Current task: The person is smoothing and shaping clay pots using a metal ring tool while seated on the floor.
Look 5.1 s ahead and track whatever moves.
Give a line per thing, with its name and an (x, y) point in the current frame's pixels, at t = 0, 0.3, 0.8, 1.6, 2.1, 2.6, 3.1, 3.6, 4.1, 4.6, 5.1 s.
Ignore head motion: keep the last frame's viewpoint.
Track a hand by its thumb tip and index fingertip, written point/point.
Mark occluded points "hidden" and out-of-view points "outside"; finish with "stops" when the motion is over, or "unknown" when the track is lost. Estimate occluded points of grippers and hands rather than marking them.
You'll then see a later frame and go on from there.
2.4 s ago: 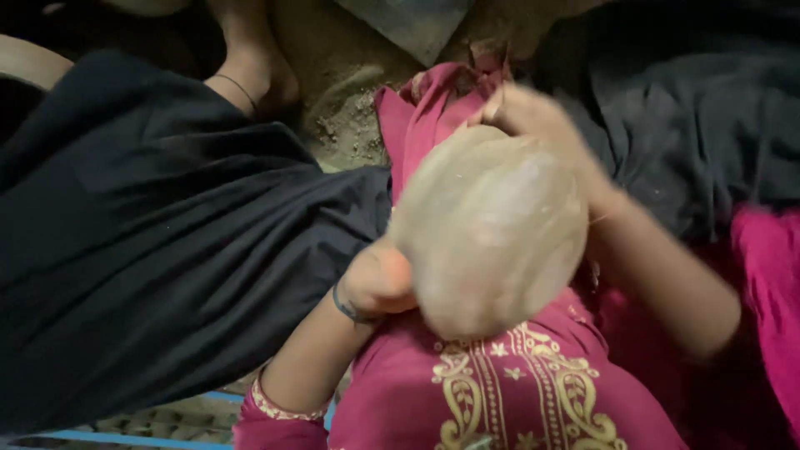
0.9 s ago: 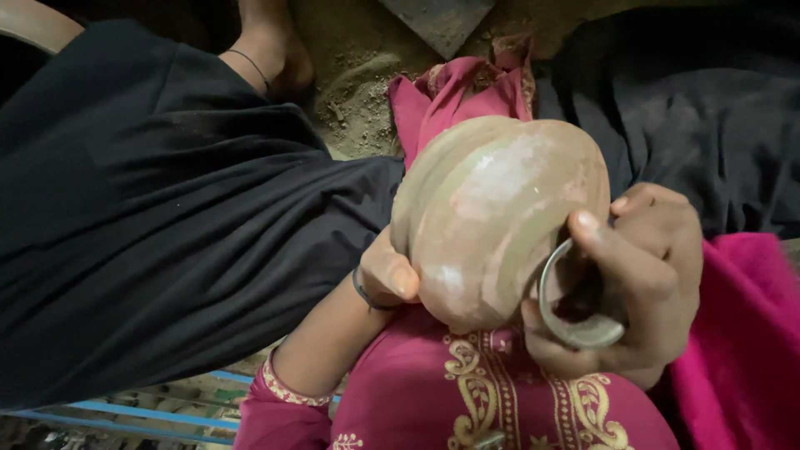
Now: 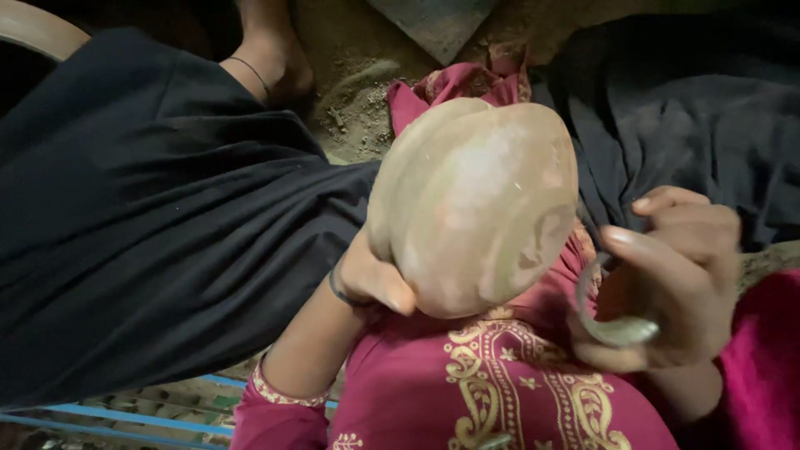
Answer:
small clay pot: (475, 207) (505, 215) (529, 222) (495, 200) (449, 152) (439, 155) (476, 217) (453, 175) (443, 176) (486, 210) (455, 187)
metal ring tool: (619, 297) (591, 311) (578, 251) (534, 86) (506, 238) (489, 241) (533, 104) (520, 252) (479, 266) (538, 127) (603, 127)
left hand: (403, 293)/(473, 176) (458, 344)/(527, 226) (500, 353)/(512, 305) (510, 309)/(467, 284) (430, 184)/(447, 154) (441, 189)/(465, 207) (494, 314)/(462, 289) (414, 189)/(471, 182) (413, 227)/(481, 209) (512, 299)/(463, 282) (471, 227)/(490, 219)
right hand: (552, 318)/(603, 238) (527, 298)/(606, 240) (545, 269)/(594, 164) (565, 93)/(535, 66) (464, 248)/(520, 178) (477, 231)/(529, 147) (580, 93)/(505, 98) (531, 253)/(543, 166) (452, 242)/(467, 181) (575, 97)/(510, 108) (633, 158)/(636, 80)

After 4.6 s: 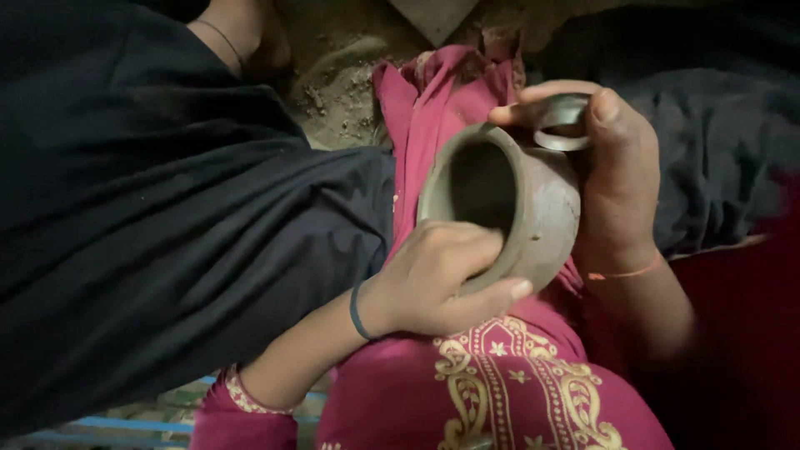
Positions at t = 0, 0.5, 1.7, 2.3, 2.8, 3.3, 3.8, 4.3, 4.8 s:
small clay pot: (502, 206) (470, 181) (431, 152) (422, 159) (436, 168) (443, 170) (481, 210) (484, 224) (483, 222)
metal ring tool: (565, 122) (632, 127) (489, 254) (499, 246) (505, 224) (505, 244) (627, 134) (511, 272) (538, 255)
left hand: (525, 300)/(469, 281) (489, 224)/(501, 217) (412, 164)/(446, 200) (416, 220)/(452, 209) (470, 260)/(473, 220) (426, 226)/(472, 203) (403, 225)/(509, 212) (465, 217)/(512, 254) (468, 222)/(514, 242)
right hand: (615, 94)/(532, 101) (667, 161)/(665, 82) (454, 250)/(500, 215) (451, 249)/(498, 190) (476, 234)/(517, 176) (468, 246)/(507, 191) (576, 173)/(662, 61) (450, 286)/(502, 201) (482, 267)/(500, 185)

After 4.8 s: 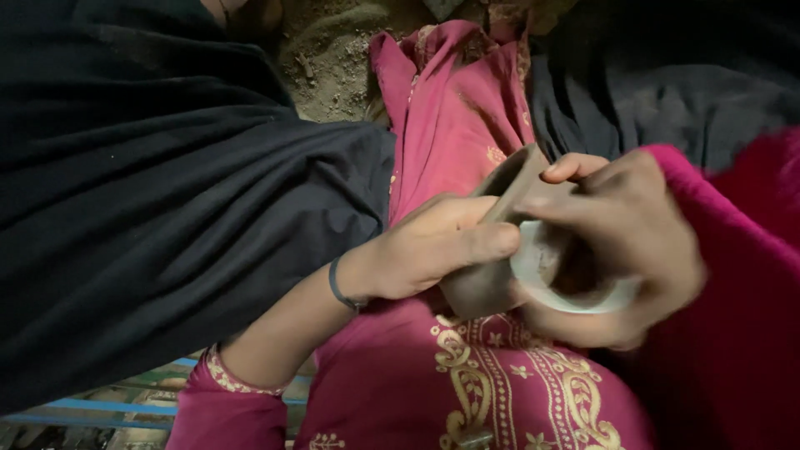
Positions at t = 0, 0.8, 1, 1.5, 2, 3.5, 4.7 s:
small clay pot: (512, 225) (517, 236) (520, 223) (518, 207) (498, 190) (505, 206) (505, 191)
metal ring tool: (572, 265) (555, 254) (683, 212) (538, 114) (591, 172) (533, 198) (538, 225)
left hand: (499, 225)/(536, 247) (499, 229)/(501, 277) (487, 199)/(486, 255) (515, 261)/(514, 229) (499, 241)/(493, 233) (478, 137)/(562, 153) (466, 144)/(512, 154)
right hand: (508, 272)/(541, 189) (512, 268)/(544, 188) (583, 250)/(610, 161) (575, 123)/(538, 117) (559, 188)/(578, 101) (518, 205)/(547, 142) (525, 219)/(580, 166)

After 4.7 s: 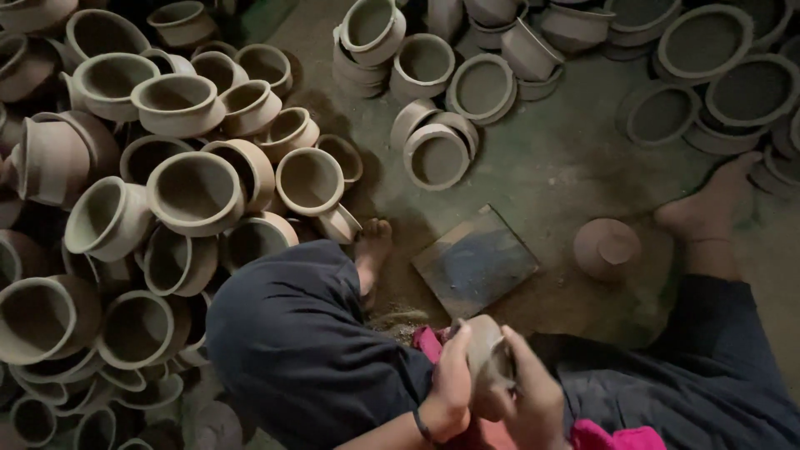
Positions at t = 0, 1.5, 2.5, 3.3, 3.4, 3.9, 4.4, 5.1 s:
small clay pot: (485, 363) (493, 326) (499, 329) (486, 332) (495, 341) (502, 335) (474, 331) (493, 371)
metal ring tool: (502, 369) (516, 313) (530, 322) (508, 390) (533, 341) (534, 306) (505, 364) (506, 324)
left hand: (459, 331)/(486, 340) (468, 329)/(505, 353) (491, 357)/(503, 359) (481, 317)/(502, 342) (503, 352)/(493, 372) (510, 376)/(500, 377) (460, 321)/(480, 324) outside/(500, 422)
right hand: (495, 367)/(515, 331) (507, 329)/(511, 286) (512, 329)/(508, 301) (497, 395)/(507, 345) (525, 373)/(516, 325) (544, 306)/(524, 292) (482, 370)/(507, 329) (500, 329)/(495, 306)

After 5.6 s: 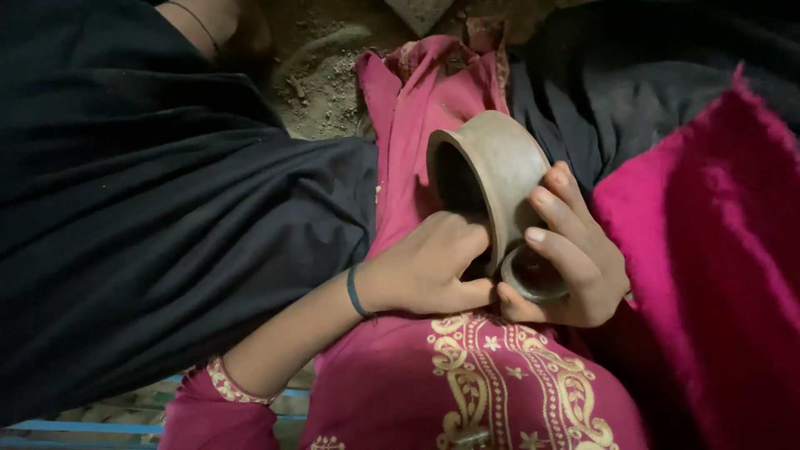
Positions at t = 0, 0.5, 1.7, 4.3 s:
small clay pot: (494, 188) (502, 198) (507, 165) outside
metal ring tool: (535, 273) (540, 142) (536, 231) hidden
left hand: (491, 287)/(486, 251) (491, 275)/(489, 246) (500, 236)/(505, 200) (503, 39)/(510, 22)
right hand: (495, 280)/(538, 222) (514, 168)/(514, 108) (509, 224)/(552, 162) outside

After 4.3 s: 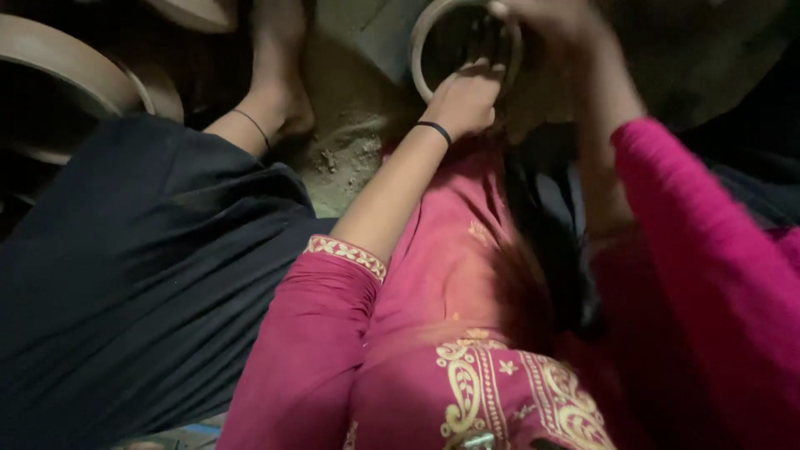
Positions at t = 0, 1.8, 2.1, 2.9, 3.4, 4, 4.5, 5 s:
small clay pot: (468, 48) (485, 50) (481, 43) (495, 1) outside hidden hidden (28, 208)
metal ring tool: hidden hidden hidden hidden hidden hidden (606, 11) outside
left hand: (485, 100)/(491, 84) (503, 114)/(508, 92) (498, 103)/(508, 89) unknown

